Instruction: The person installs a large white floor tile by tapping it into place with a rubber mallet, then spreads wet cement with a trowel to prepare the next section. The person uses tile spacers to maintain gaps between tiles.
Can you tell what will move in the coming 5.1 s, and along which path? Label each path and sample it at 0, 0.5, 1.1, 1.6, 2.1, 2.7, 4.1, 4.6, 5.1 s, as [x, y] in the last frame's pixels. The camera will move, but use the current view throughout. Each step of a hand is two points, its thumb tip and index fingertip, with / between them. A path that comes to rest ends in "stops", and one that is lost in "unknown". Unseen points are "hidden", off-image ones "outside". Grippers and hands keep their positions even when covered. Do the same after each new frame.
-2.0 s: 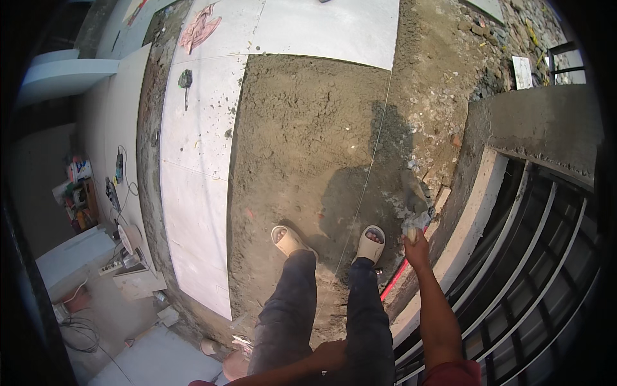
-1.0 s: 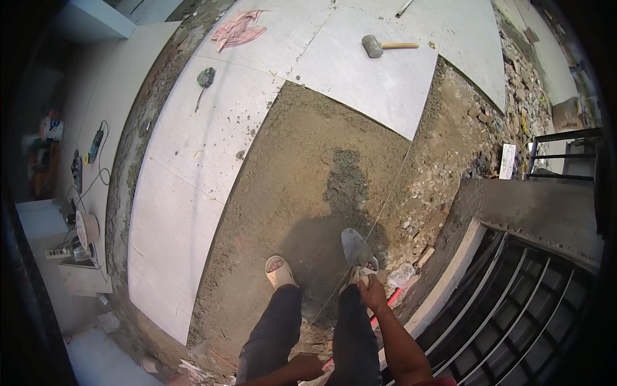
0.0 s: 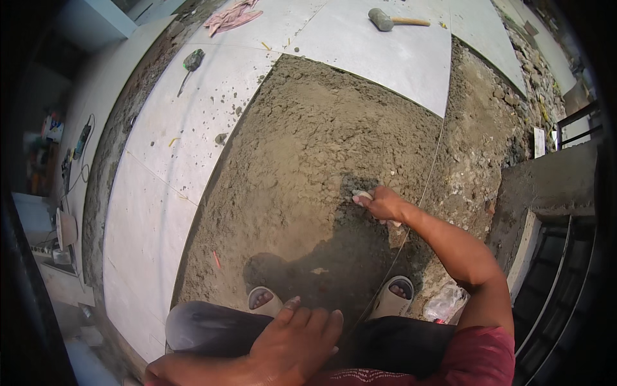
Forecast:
metal trowel with wooden handle: [361, 191] [413, 109] [430, 136] [390, 115] [349, 110] [352, 192] [371, 97] [363, 87] [379, 88]
left hand: [326, 346]/[328, 315] [319, 360]/[322, 327] [321, 354]/[326, 321] outside outside [321, 356]/[340, 327] [321, 334]/[326, 305] [315, 326]/[319, 300] [311, 328]/[316, 302]
right hand: [355, 201]/[374, 213] [421, 137]/[436, 140] [432, 159]/[447, 164] [401, 141]/[416, 141] [377, 132]/[395, 130] [376, 204]/[395, 198] [387, 114]/[401, 115] [387, 105]/[401, 106] [397, 109]/[410, 111]

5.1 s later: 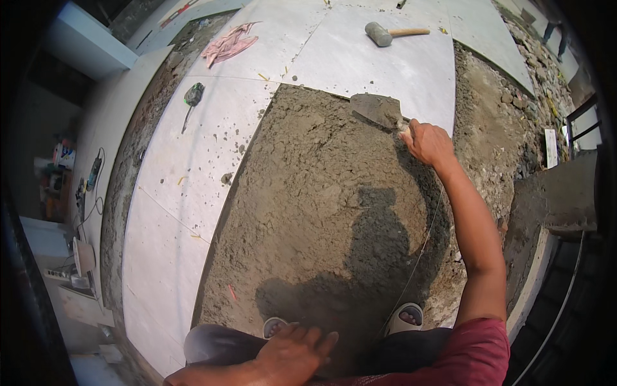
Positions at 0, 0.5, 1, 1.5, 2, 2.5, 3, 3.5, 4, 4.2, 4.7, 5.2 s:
metal trowel with wooden handle: [382, 114] [361, 106] [334, 152] [361, 193] [328, 165] [377, 168] [429, 164] [443, 156] [422, 224] [389, 243] [398, 245] [385, 251]
left hand: [318, 360]/[323, 336] [324, 362]/[330, 337] [318, 363]/[322, 340] [320, 374]/[334, 348] [331, 377]/[345, 353] [339, 380]/[348, 357] [345, 383]/[360, 361] [344, 379]/[355, 356] [349, 384]/[362, 361] [359, 385]/[369, 366] [353, 384]/[360, 366] [355, 385]/[363, 365]
right hand: [402, 136]/[416, 135] [384, 128]/[398, 122] [337, 165]/[355, 156] [369, 208]/[385, 201] [343, 179]/[362, 175] [395, 186]/[411, 183] [445, 189]/[459, 187] [449, 179]/[460, 180] [429, 240]/[438, 235] [411, 260]/[424, 250] [421, 256]/[434, 241] [409, 259]/[422, 249]

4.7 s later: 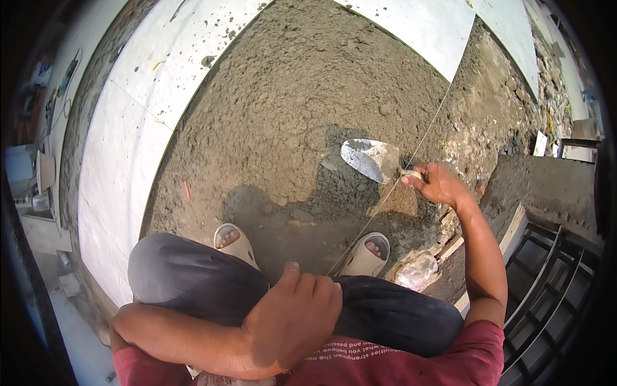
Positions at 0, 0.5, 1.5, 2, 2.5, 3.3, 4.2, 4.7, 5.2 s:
metal trowel with wooden handle: [379, 163] [363, 167] [324, 136] [265, 118] [239, 96] [323, 46] [217, 75] [272, 109] [369, 93]
left hand: [318, 312]/[328, 288] [319, 314]/[330, 288] [317, 306]/[313, 291] [328, 308]/[322, 295] [325, 319]/[322, 300] [315, 331]/[306, 316] [307, 325]/[299, 306] [301, 325]/[295, 315] [303, 312]/[304, 298]
right hand: [402, 179]/[416, 171] [388, 181]/[400, 177] [336, 157]/[345, 149] [269, 144]/[281, 138] [270, 113]/[274, 99] [336, 61]/[348, 60] [243, 82]/[253, 75] [309, 117]/[313, 104] [382, 115]/[387, 107]

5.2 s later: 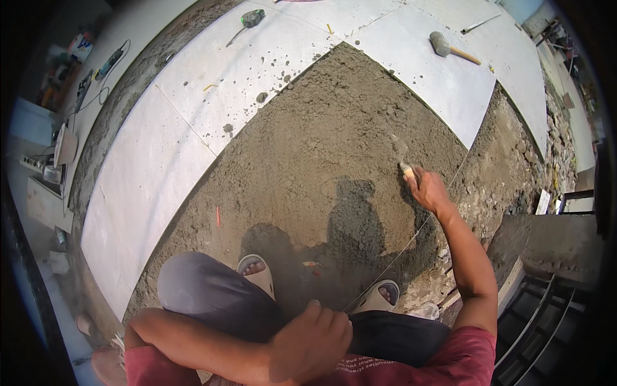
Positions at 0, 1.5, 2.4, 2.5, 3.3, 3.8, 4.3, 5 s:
metal trowel with wooden handle: [400, 156] [380, 220] [390, 194] [390, 191] [480, 137] [443, 163] [506, 245] [468, 374]
left hand: [329, 339]/[330, 328] [367, 308]/[366, 301] [352, 347]/[351, 330] [349, 347]/[349, 330] [325, 334]/[337, 318] [327, 328]/[343, 306] [323, 321]/[330, 298] [198, 335]/[201, 317]
right hand: [408, 177]/[413, 170] [389, 225]/[387, 208] [423, 215]/[433, 211] [417, 212]/[428, 205] [464, 180]/[472, 175] [458, 217]/[469, 209] [495, 266]/[500, 267] outside

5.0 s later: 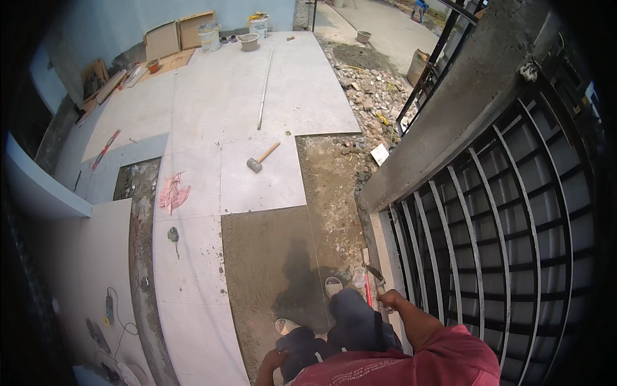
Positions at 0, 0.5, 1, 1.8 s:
metal trowel with wooden handle: [377, 279] [383, 281] [360, 144] hidden
left hand: [287, 352]/[283, 351] [256, 319]/[254, 321] [289, 232]/[283, 235] [274, 124]/[271, 129]
right hand: [376, 300]/[381, 304] [378, 292]/[380, 296] [356, 162]/[356, 167] [374, 145]/[376, 148]

